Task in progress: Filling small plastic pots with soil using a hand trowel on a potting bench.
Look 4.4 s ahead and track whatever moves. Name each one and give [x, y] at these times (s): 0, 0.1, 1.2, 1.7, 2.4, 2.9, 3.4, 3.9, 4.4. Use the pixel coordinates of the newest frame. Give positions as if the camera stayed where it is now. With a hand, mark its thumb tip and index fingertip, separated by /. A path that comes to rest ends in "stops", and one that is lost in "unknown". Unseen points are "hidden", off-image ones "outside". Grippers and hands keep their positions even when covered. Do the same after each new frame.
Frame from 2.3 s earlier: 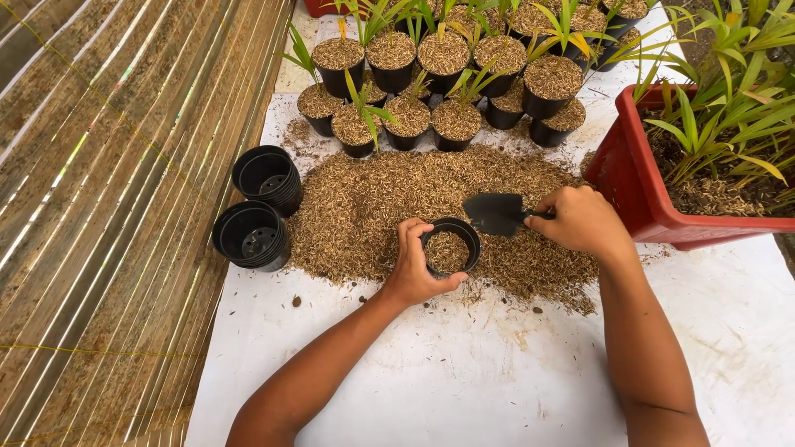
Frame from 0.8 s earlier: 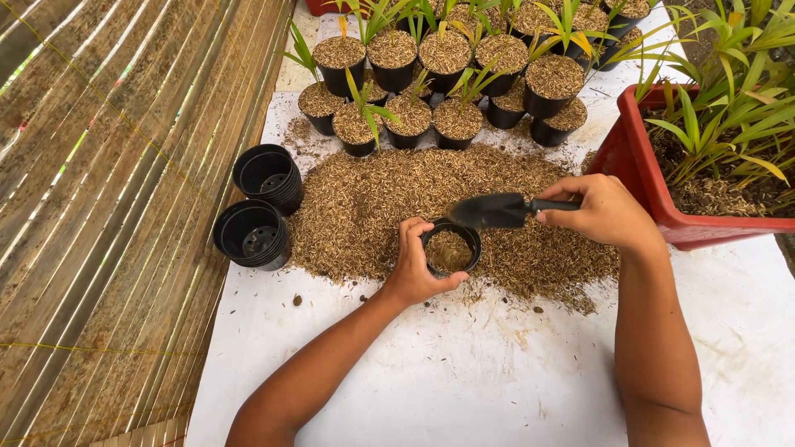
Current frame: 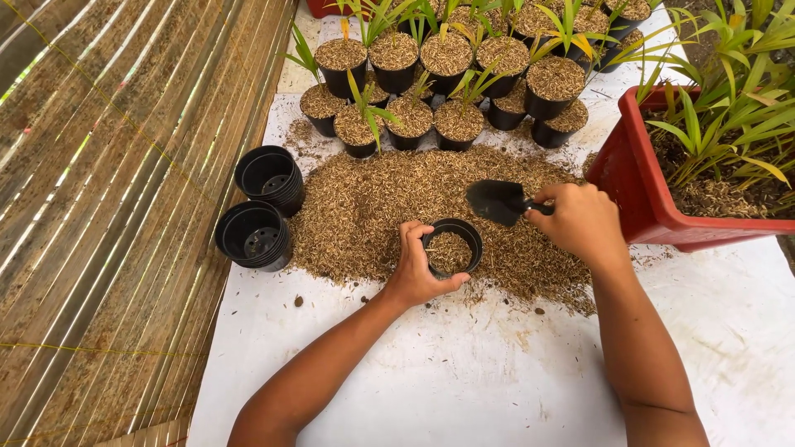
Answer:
black hand trowel: [508, 204] [505, 206] [505, 217] [499, 214] [490, 212] [504, 213] [546, 155] [513, 168] [492, 178]
right hand: [535, 214]/[535, 205] [527, 217]/[528, 209] [544, 223]/[535, 212] [519, 226]/[521, 221] [513, 219]/[510, 214] [541, 219]/[532, 209] [565, 176]/[572, 160] [533, 186]/[531, 173] [521, 194]/[514, 175]

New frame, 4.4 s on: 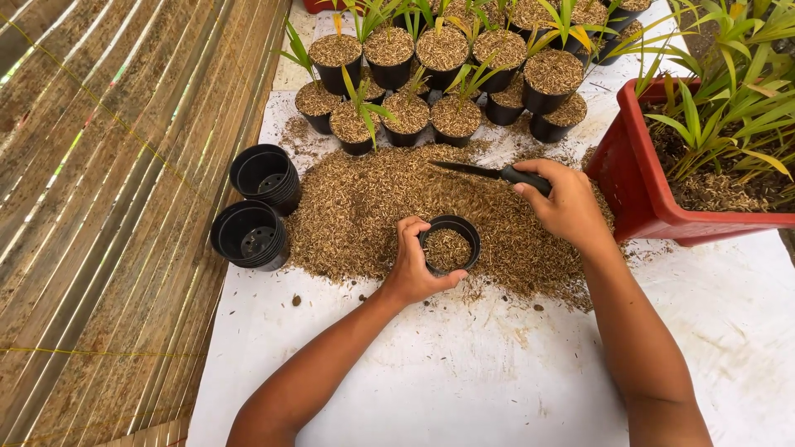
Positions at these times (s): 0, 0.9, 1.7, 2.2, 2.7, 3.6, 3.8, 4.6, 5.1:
black hand trowel: [489, 173] [548, 213] [531, 209] [533, 209] [511, 211] [531, 205] [514, 212] [507, 200] [503, 209]
right hand: [518, 189]/[511, 170] [589, 214]/[588, 219] [560, 219]/[563, 219] [566, 222]/[570, 208] [535, 217]/[536, 210] [563, 217]/[567, 208] [542, 224]/[546, 215] [537, 211]/[537, 202] [538, 218]/[533, 200]

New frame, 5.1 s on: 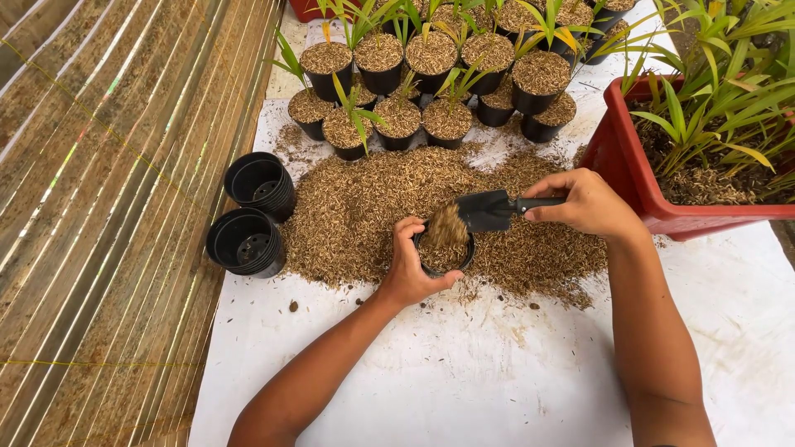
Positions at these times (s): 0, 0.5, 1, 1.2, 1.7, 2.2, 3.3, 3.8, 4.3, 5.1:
black hand trowel: [494, 210] [505, 159] [513, 184] [477, 209] [478, 200] [470, 203] [466, 227] [474, 218] [483, 214] [480, 214]
right hand: [529, 218]/[524, 200] [515, 178]/[514, 186] [493, 191]/[496, 189] [470, 218]/[468, 223] [470, 202]/[482, 222] [463, 204]/[470, 226] [460, 222]/[469, 247] [462, 213]/[483, 240] [480, 211]/[499, 240] [470, 206]/[494, 240]

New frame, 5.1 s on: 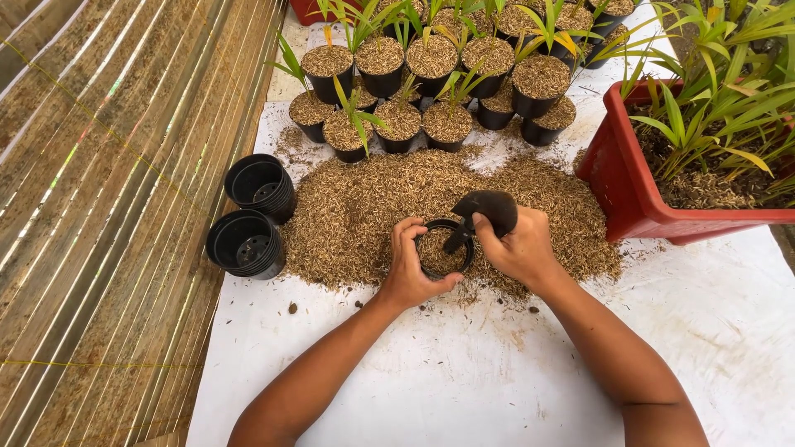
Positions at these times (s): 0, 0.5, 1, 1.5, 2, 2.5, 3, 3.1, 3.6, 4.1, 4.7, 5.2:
black hand trowel: [479, 216] [479, 211] [470, 217] [458, 232] [468, 222] [475, 217] [466, 210] [459, 202] [511, 187] [498, 204] [493, 209] [501, 202]
right hand: [469, 208]/[493, 242] [470, 204]/[479, 225] [460, 212]/[462, 225] [451, 227]/[448, 236] [463, 218]/[458, 230] [467, 210]/[485, 244] [453, 234]/[459, 230] [463, 241]/[456, 228] [535, 203]/[540, 188] [522, 220]/[522, 207] [517, 216]/[512, 206] [528, 212]/[523, 198]

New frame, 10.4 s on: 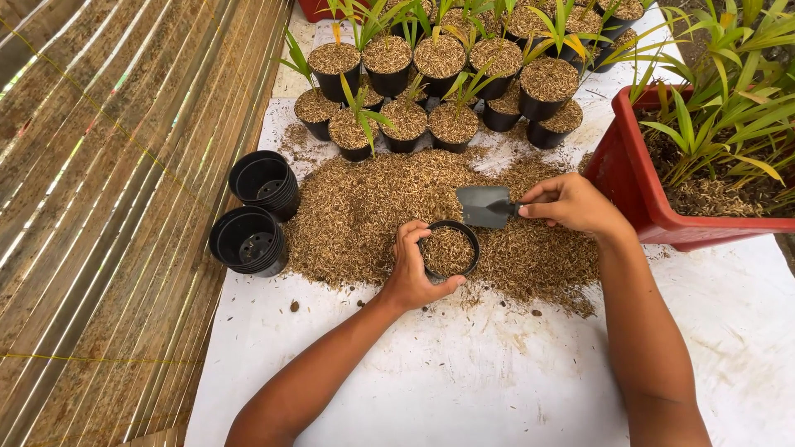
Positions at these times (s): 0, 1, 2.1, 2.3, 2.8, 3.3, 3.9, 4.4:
black hand trowel: [496, 207] [490, 210] [513, 162] [513, 169] [492, 191] [495, 190] [499, 187] [535, 153]
left hand: [461, 277]/[431, 234] [462, 276]/[431, 233] [464, 279]/[434, 235] [464, 279]/[435, 238] [454, 269]/[428, 264] [440, 269]/[427, 272] [439, 261]/[428, 269] [435, 236]/[416, 207]
right hand: [529, 214]/[525, 205] [520, 216]/[519, 210] [516, 178]/[512, 185] [508, 187]/[501, 183] [503, 200]/[499, 200] [507, 199]/[500, 201] [507, 195]/[502, 197] [531, 163]/[530, 159]

